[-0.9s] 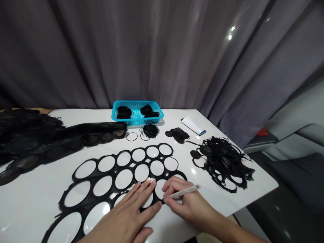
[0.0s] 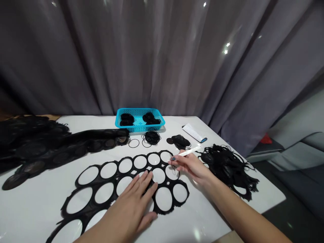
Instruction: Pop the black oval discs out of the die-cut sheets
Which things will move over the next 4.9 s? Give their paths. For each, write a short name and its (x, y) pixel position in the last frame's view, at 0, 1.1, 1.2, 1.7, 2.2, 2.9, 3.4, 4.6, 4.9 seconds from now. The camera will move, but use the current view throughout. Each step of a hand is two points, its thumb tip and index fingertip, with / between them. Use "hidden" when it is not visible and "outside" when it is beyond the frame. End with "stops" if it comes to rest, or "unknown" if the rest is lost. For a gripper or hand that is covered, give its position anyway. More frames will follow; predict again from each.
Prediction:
white craft knife: (186, 153) (172, 199) (178, 158) (166, 157) (165, 158) (165, 166) (164, 140) (174, 132) (163, 160)
black die-cut sheet with holes: (127, 189) (127, 191) (127, 190) (127, 190) (126, 190) (126, 190) (125, 192) (125, 193) (125, 195)
bunch of thin black rubber rings: (175, 167) (158, 175) (167, 156) (154, 160) (154, 160) (153, 159) (156, 149) (148, 163) (146, 167)
left hand: (154, 214)/(161, 187) (151, 213)/(161, 188) (150, 213)/(161, 189) (154, 196)/(157, 175) (155, 197)/(158, 176) (153, 198)/(158, 178) (142, 196)/(145, 174) (136, 198)/(140, 178) (137, 197)/(139, 173)
right hand: (173, 156)/(179, 159) (165, 180)/(160, 181) (174, 155)/(171, 158) (156, 162)/(158, 164) (156, 166)/(156, 167) (159, 158)/(158, 160) (154, 145)/(159, 147) (168, 133)/(169, 136) (150, 167)/(154, 171)

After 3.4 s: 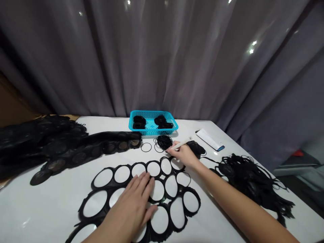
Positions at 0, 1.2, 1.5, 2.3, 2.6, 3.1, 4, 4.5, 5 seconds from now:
white craft knife: (179, 144) (190, 137) (179, 167) (172, 197) (171, 211) (195, 151) (189, 202) (195, 205) (187, 230)
black die-cut sheet with holes: (139, 196) (139, 198) (139, 200) (136, 201) (137, 200) (136, 200) (136, 212) (133, 205) (134, 204)
bunch of thin black rubber rings: (170, 154) (163, 169) (161, 173) (155, 190) (156, 189) (184, 152) (167, 205) (175, 217) (174, 211)
left hand: (156, 203)/(159, 180) (150, 205)/(154, 183) (150, 203)/(153, 178) (146, 218)/(152, 199) (148, 225)/(154, 201) (147, 226)/(155, 204) (158, 195)/(160, 178) outside/(154, 236) outside/(158, 238)
right hand: (168, 150)/(174, 152) (183, 137)/(184, 141) (165, 174)/(169, 178) (159, 200)/(160, 205) (158, 205)/(157, 210) (189, 148)/(190, 153) (182, 213)/(184, 206) (174, 211)/(182, 213) (165, 232)/(170, 240)

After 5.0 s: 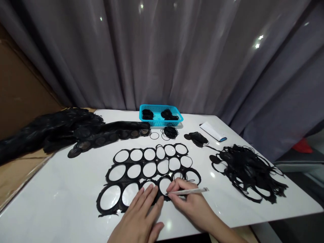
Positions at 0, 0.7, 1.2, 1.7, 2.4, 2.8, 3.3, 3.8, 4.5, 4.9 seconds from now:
white craft knife: (188, 192) (181, 218) (198, 163) (188, 165) (181, 149) (165, 168) (163, 186) (164, 164) (160, 179) (176, 146)
bunch of thin black rubber rings: (177, 179) (178, 183) (185, 163) (171, 168) (167, 157) (156, 166) (159, 165) (155, 163) (157, 165) (168, 144)
left hand: (158, 220)/(165, 197) (157, 218)/(165, 198) (159, 217)/(164, 198) (146, 229)/(148, 206) (149, 208)/(150, 188) (150, 202)/(150, 181) (149, 200)/(149, 181) (145, 199)/(148, 181) stops
right hand: (170, 192)/(174, 197) (174, 194)/(164, 189) (185, 162)/(191, 168) (170, 166)/(175, 172) (165, 150)/(170, 154) (153, 176)/(155, 179) (152, 185)/(148, 186) (153, 169)/(156, 172) (151, 179)/(150, 183) (174, 143)/(172, 146)

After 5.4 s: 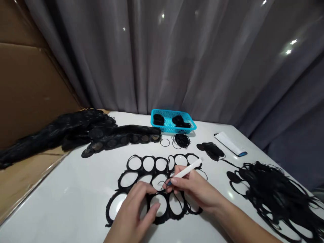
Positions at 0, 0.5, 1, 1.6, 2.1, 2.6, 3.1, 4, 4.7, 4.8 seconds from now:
white craft knife: (185, 171) (192, 174) (199, 183) (200, 187) (201, 185) (201, 187) (199, 184) (193, 176) (194, 170) (194, 170)
bunch of thin black rubber rings: (168, 185) (175, 187) (175, 181) (175, 179) (175, 179) (175, 179) (174, 184) (175, 196) (172, 190) (174, 190)
left hand: (155, 201)/(157, 196) (168, 189)/(169, 187) (165, 189)/(170, 189) (164, 192)/(172, 188) (166, 187)/(170, 190) (165, 190)/(172, 188) (158, 181)/(163, 182) (162, 185)/(165, 181) (165, 176)/(160, 169) (164, 176)/(160, 170)
right hand: (169, 179)/(177, 181) (177, 183)/(182, 185) (175, 187)/(184, 194) (173, 187)/(182, 195) (175, 186)/(185, 193) (175, 185)/(183, 194) (173, 187)/(183, 194) (178, 184)/(183, 186) (180, 173)/(184, 176) (180, 173)/(184, 177)

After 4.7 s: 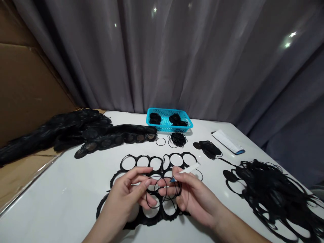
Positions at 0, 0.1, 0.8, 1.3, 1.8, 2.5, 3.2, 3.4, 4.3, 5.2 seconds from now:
white craft knife: (186, 171) (186, 171) (199, 149) (165, 160) (164, 163) (164, 167) (170, 138) (154, 150) (146, 182) (146, 183)
bunch of thin black rubber rings: (163, 192) (165, 192) (187, 154) (162, 156) (162, 156) (162, 157) (157, 144) (143, 159) (144, 161) (135, 180)
left hand: (154, 178)/(152, 170) (154, 177)/(152, 171) (126, 177)/(126, 161) (141, 188)/(149, 172) (139, 190)/(150, 172) (140, 189)/(150, 172) (136, 188)/(136, 168) (133, 191)/(135, 172) (133, 192)/(136, 174) (126, 216)/(131, 194)
right hand: (172, 174)/(176, 177) (172, 174)/(176, 177) (189, 145)/(193, 150) (151, 165)/(152, 167) (152, 166)/(153, 169) (152, 171)/(150, 172) (155, 143)/(160, 146) (138, 155)/(146, 157) (135, 179)/(133, 177) (136, 190)/(138, 194)

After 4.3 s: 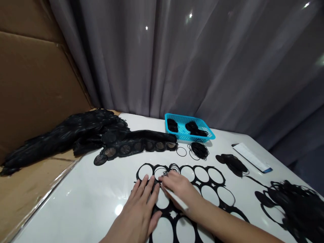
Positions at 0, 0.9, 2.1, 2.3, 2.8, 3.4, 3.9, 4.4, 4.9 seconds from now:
white craft knife: (175, 197) (180, 200) (202, 155) (190, 164) (164, 199) (165, 201) (165, 202) (161, 215) (183, 149)
black die-cut sheet with holes: (180, 201) (184, 206) (185, 205) (184, 209) stops
bunch of thin black rubber rings: (171, 171) (166, 195) (185, 157) (174, 175) (153, 192) (147, 199) (147, 198) (147, 199) (168, 160)
left hand: (158, 207)/(161, 185) (155, 238)/(162, 211) (153, 238)/(160, 213) (147, 241)/(145, 214) outside/(143, 216) outside/(143, 216) outside/(145, 216) outside/(144, 217) (137, 237)/(143, 217)
right hand: (162, 192)/(160, 190) (168, 207)/(173, 213) (185, 156)/(194, 161) (173, 170)/(179, 169) (149, 211)/(151, 215) (148, 211)/(150, 215) (148, 211)/(150, 215) (144, 221)/(147, 229) (167, 153)/(173, 155)

